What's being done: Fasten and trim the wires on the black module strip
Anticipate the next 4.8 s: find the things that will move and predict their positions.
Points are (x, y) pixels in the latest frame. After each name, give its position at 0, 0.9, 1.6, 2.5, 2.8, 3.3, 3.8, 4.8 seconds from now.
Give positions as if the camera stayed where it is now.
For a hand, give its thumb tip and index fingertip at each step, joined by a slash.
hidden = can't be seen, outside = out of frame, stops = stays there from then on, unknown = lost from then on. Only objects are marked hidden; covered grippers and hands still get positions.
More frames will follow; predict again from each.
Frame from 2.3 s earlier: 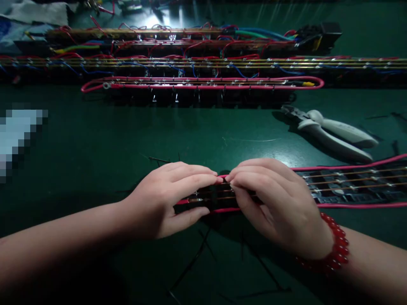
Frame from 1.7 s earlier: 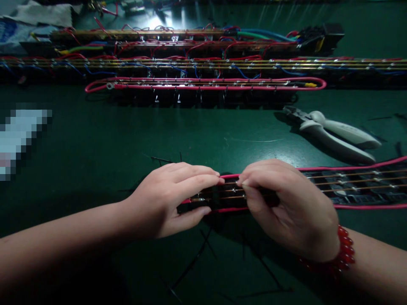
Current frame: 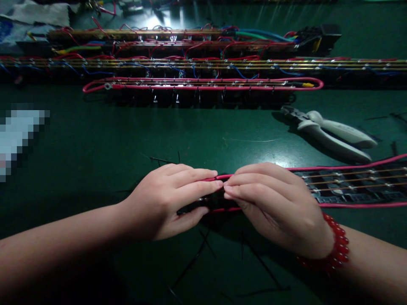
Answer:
black zip tie: (217, 177) hidden (223, 184) (229, 189) (221, 181) (222, 171) (226, 187) (226, 187)
right hand: (233, 195)/(228, 195) (237, 194)/(233, 200) (240, 191)/(233, 191) (231, 191)/(226, 188) (230, 186)/(225, 183) (229, 186)/(225, 182) (228, 188)/(223, 184) (227, 189)/(223, 186)

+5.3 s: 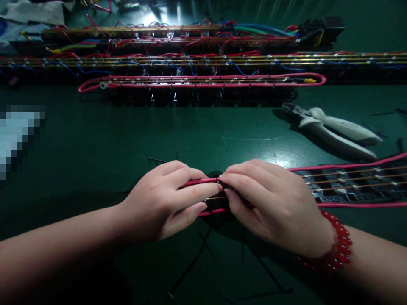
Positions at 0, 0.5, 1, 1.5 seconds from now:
black zip tie: (222, 183) (224, 186) (214, 177) (214, 162)
left hand: (200, 201)/(218, 188) (200, 201)/(217, 188) (202, 202)/(205, 184) (201, 199)/(203, 181)
right hand: (227, 188)/(222, 186) (227, 190)/(222, 186) (225, 180)/(215, 182) (212, 168)/(217, 178)

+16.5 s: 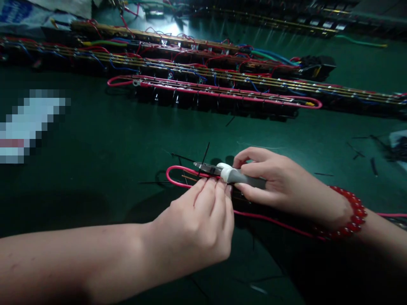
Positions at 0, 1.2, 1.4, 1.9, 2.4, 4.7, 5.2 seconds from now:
grey-and-white cutting pliers: (232, 175) (235, 169) (234, 168) (252, 167) (252, 182) hidden (230, 174)
black module strip with red wire: (289, 212) (283, 213) (285, 215) (291, 214) (273, 215) stops
left hand: (223, 208)/(233, 190) (228, 194)/(231, 181) (227, 195)/(231, 182) (212, 173)/(204, 171) (208, 156)/(209, 160) (203, 154)/(204, 157) (204, 152)/(203, 155)
right hand: (236, 183)/(241, 191) (234, 175)/(236, 182) (234, 174)/(236, 181) (249, 180)/(240, 185) (256, 193)/(244, 187) unknown

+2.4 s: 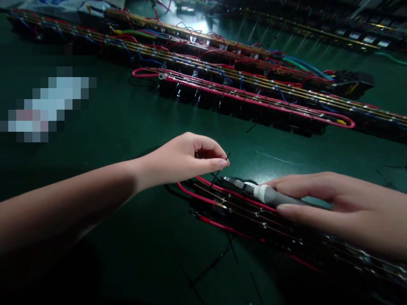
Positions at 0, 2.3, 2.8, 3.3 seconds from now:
grey-and-white cutting pliers: (270, 197) hidden (249, 184) (248, 185)
left hand: (227, 162)/(227, 166) (221, 159)/(221, 162) stops

